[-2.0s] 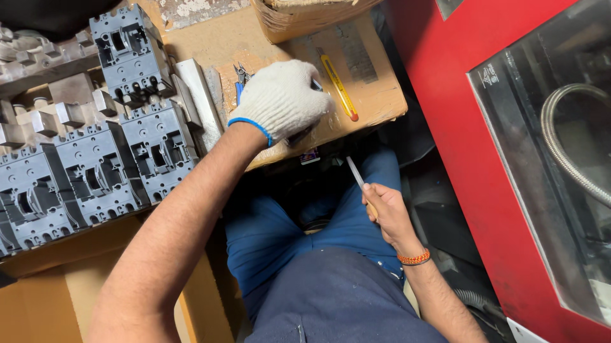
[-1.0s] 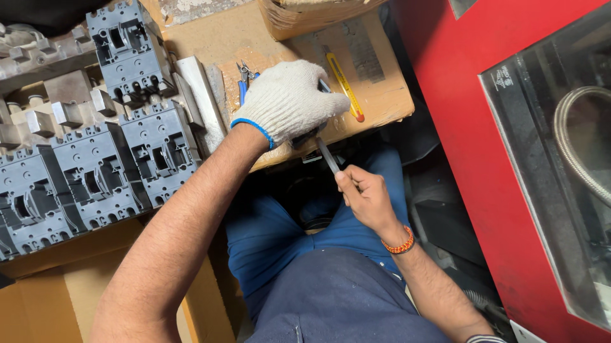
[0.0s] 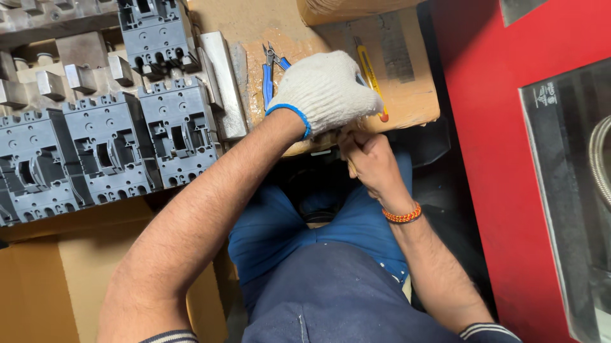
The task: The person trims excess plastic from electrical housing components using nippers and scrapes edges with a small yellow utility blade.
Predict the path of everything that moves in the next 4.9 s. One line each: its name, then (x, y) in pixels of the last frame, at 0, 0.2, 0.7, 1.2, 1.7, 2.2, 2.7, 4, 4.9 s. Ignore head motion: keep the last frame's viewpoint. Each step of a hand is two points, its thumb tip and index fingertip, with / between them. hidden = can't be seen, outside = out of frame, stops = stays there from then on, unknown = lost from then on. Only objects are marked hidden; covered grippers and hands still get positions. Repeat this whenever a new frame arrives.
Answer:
small grey plastic housing: (342, 103) (341, 102) (334, 107) (334, 108) (335, 118) (358, 101) (348, 114) (344, 100) (347, 92)
flat metal file with wooden handle: (347, 154) (347, 156) (345, 156) (342, 140) (384, 177) (382, 172) (385, 170) (372, 179) (346, 135)
left hand: (373, 104)/(349, 97) (374, 107)/(347, 103) (372, 106)/(346, 104) (378, 110)/(345, 102) (375, 109)/(349, 99) (373, 112)/(383, 61) (344, 131)/(333, 110) (364, 105)/(350, 90) (375, 102)/(351, 89)
right hand: (344, 138)/(342, 156) (350, 155)/(352, 177) (346, 155)/(348, 176) (342, 141)/(345, 164) (384, 181)/(384, 198) (383, 171)/(382, 189) (384, 168)/(383, 186) (375, 180)/(374, 197) (345, 131)/(348, 155)

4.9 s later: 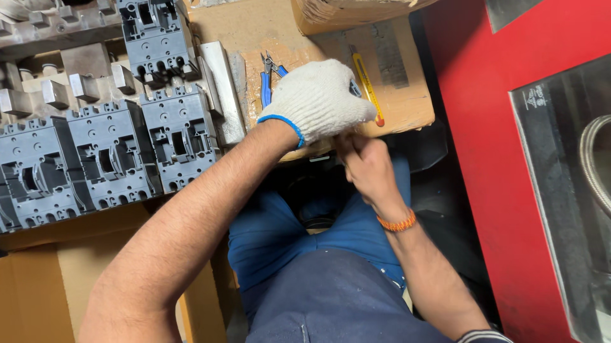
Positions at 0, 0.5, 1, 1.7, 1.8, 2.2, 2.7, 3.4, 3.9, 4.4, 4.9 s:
small grey plastic housing: (342, 103) (342, 103) (340, 104) (337, 118) (335, 122) (338, 162) (270, 231) (270, 227) (273, 233) (307, 222) (294, 239)
flat metal file with wooden handle: (342, 145) (344, 151) (342, 153) (345, 188) (353, 199) (380, 201) (377, 176) (338, 113) stops
yellow utility knife: (367, 88) (367, 88) (367, 88) (367, 88) (367, 88) (367, 88) (367, 88) (369, 90) (382, 154) (360, 220) (345, 221)
left hand: (369, 112)/(346, 101) (366, 115)/(343, 105) (362, 116)/(342, 106) (366, 117)/(343, 111) (368, 118)/(343, 111) (361, 171)/(347, 139) (247, 217)/(258, 212) (245, 213)/(257, 210) (250, 219)/(262, 210) (269, 211)/(291, 204) (307, 263)/(303, 214)
right hand: (341, 141)/(344, 164) (343, 147)/(346, 169) (344, 150)/(346, 173) (350, 187)/(356, 207) (355, 197)/(359, 216) (377, 200)/(371, 210) (375, 174)/(367, 176) (361, 85)/(374, 86) (380, 151)/(382, 147) (349, 216)/(345, 216) (329, 220)/(324, 226)

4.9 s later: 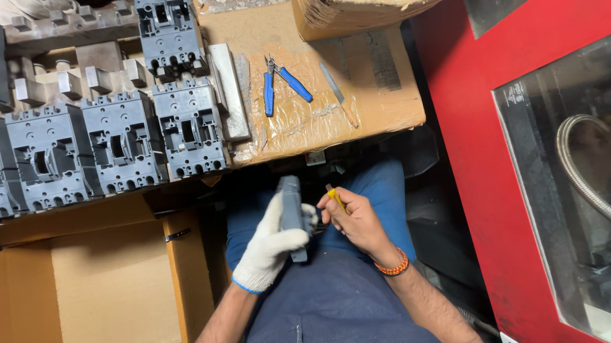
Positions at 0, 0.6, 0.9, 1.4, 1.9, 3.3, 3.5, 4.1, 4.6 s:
small grey plastic housing: (293, 217) (259, 199) (261, 205) (260, 203) (260, 201) (272, 198) (268, 195) (269, 196) (262, 205)
yellow utility knife: (342, 208) (330, 210) (328, 213) (333, 225) (326, 214) (328, 232) (329, 262) (323, 229) (341, 232)
left hand: (306, 238)/(302, 195) (255, 203)/(264, 181) (255, 208)/(265, 185) (258, 210)/(262, 182) (258, 206)/(263, 181) (275, 203)/(278, 179) (280, 203)/(272, 174) (282, 203)/(274, 179) (259, 204)/(269, 183)
right hand: (327, 203)/(322, 209) (316, 207)/(319, 198) (314, 209)/(319, 203) (316, 220)/(316, 214) (313, 211)/(316, 204) (312, 230)/(311, 223) (313, 262)/(308, 254) (306, 227)/(306, 218) (325, 238)/(332, 234)

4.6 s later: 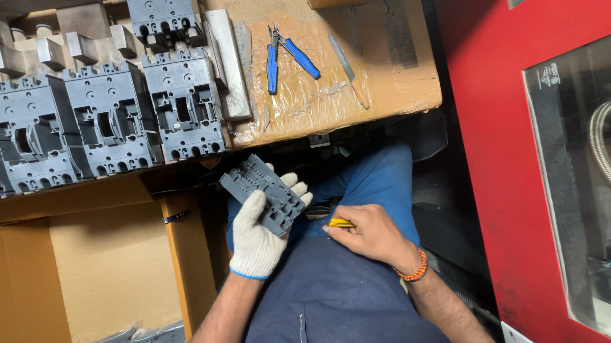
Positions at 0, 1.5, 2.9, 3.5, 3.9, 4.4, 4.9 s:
small grey plastic housing: (264, 194) (333, 247) (328, 238) (291, 234) (294, 237) (301, 243) (300, 241)
yellow utility knife: (346, 224) (369, 201) (387, 185) (359, 221) (324, 226) (326, 231) (334, 225)
left hand: (260, 194)/(270, 172) (337, 252)/(355, 237) (328, 237)/(348, 224) (278, 211)/(306, 192) (291, 205)/(315, 206) (304, 209)/(316, 217) (303, 210)/(315, 211)
right hand: (328, 229)/(336, 225) (345, 217)/(338, 205) (375, 179)/(371, 167) (352, 216)/(344, 206) (331, 230)/(315, 220) (327, 237)/(320, 229) (323, 235)/(319, 228)

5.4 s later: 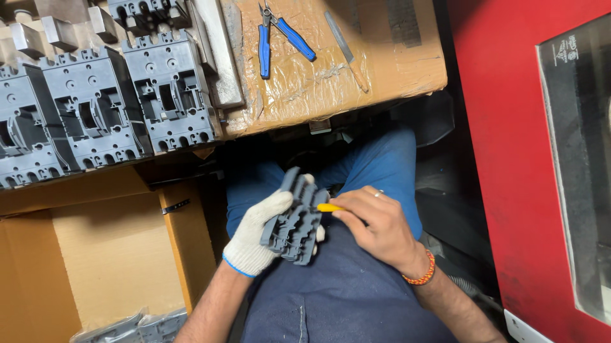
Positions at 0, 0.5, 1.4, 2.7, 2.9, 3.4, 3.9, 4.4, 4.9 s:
small grey plastic housing: (296, 218) (261, 196) (276, 219) (259, 202) (260, 204) (283, 210) (279, 211) (283, 205) (316, 191)
yellow utility knife: (342, 210) (334, 224) (319, 231) (367, 199) (375, 195) (390, 175) (392, 51) (372, 35) (372, 35)
left hand: (287, 197)/(310, 183) (232, 197)/(269, 155) (287, 241)/(289, 227) (202, 207)/(264, 154) (194, 193)/(267, 153) (297, 211)/(284, 165) (292, 199)/(274, 169) (263, 172)/(272, 177) (298, 207)/(268, 176)
right hand: (336, 212)/(334, 203) (335, 226)/(329, 213) (317, 235)/(317, 229) (368, 203)/(363, 192) (374, 194)/(370, 183) (387, 174)/(388, 158) (382, 73)/(398, 35) (328, 196)/(333, 157) (342, 180)/(325, 167)

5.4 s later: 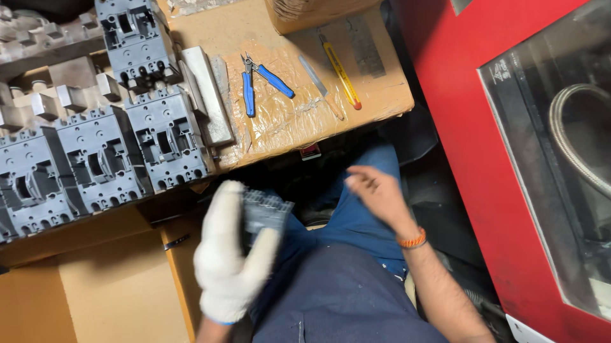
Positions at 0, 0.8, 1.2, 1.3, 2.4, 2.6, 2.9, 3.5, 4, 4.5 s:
small grey plastic housing: (263, 217) (51, 34) (68, 35) (71, 41) (79, 47) stops
large grey breaker housing: outside outside outside outside (6, 54) (18, 45) (110, 108) (109, 119) stops
left hand: (268, 227)/(233, 189) outside (72, 22)/(66, 14) (74, 18)/(67, 8) unknown
right hand: (350, 185)/(346, 174) (351, 153)/(356, 157) (351, 151)/(356, 156) (351, 151)/(356, 156) (357, 147)/(362, 152) (361, 148)/(367, 153) (363, 152)/(368, 155) (365, 143)/(364, 142) outside outside

